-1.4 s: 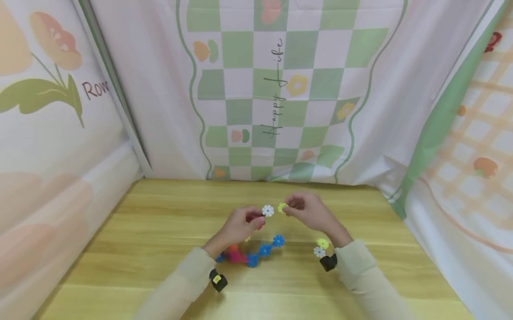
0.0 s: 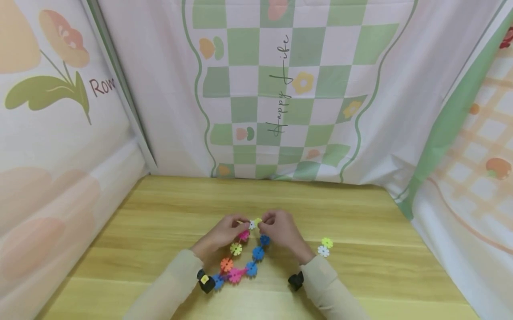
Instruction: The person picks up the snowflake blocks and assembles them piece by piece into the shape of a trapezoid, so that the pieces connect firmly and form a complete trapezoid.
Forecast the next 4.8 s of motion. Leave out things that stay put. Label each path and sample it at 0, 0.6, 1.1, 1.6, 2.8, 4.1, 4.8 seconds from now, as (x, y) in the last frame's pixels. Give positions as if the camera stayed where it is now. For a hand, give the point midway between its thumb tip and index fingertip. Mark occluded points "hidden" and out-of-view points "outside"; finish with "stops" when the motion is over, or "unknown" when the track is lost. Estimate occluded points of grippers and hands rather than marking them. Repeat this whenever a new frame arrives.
multicolored snowflake block chain: (240, 260) (241, 261) (239, 260) (240, 261) (234, 260) (257, 261) (257, 261)
yellow snowflake block: (258, 221) (257, 217) (257, 216) (255, 219) (238, 217) (253, 215) (254, 215)
white snowflake block: (252, 226) (252, 226) (252, 226) hidden (255, 227) (262, 221) (259, 221)
left hand: (261, 223) (264, 226) (263, 224) (264, 225) (248, 221) (265, 216) (266, 216)

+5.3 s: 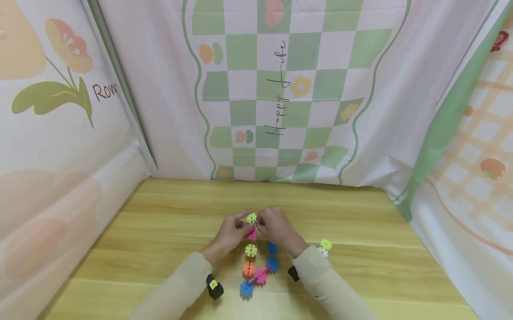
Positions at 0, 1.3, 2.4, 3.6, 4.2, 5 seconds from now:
yellow snowflake block: (252, 218) (231, 222) (238, 219) stops
white snowflake block: (256, 224) (240, 228) (246, 225) hidden hidden hidden
yellow snowflake block: (326, 244) (326, 242) (277, 229) (253, 229) stops
left hand: (264, 218) (248, 222) (255, 219) (256, 220) stops
right hand: (268, 226) (337, 245) (289, 227) (265, 225) (283, 222) (331, 253)

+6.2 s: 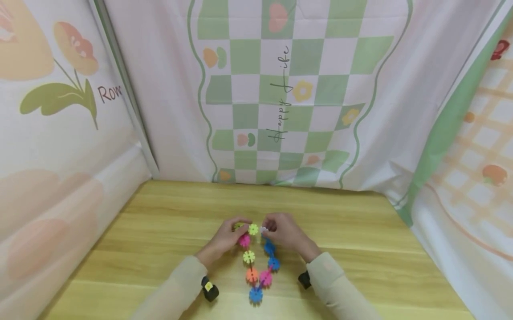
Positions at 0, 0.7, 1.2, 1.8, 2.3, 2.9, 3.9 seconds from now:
multicolored snowflake block chain: (258, 265) (259, 265) (256, 264) (260, 266) (279, 263) (281, 261) (282, 256)
yellow snowflake block: (238, 227) (238, 228) (236, 228) (234, 228) (239, 257) (241, 259) (245, 258)
yellow snowflake block: (253, 229) (255, 229) (254, 229) (250, 233) (254, 243) (250, 240) (252, 239)
white snowflake block: (264, 229) (263, 229) (262, 231) (257, 235) (262, 243) (257, 237) (258, 236)
left hand: (261, 224) (262, 226) (260, 224) (255, 230) (270, 245) (271, 240) (274, 238)

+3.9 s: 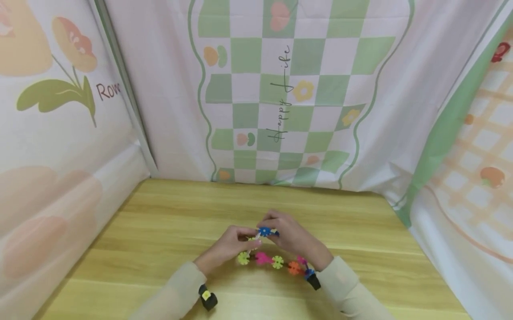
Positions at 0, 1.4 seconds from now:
right hand: (272, 233) (308, 239)

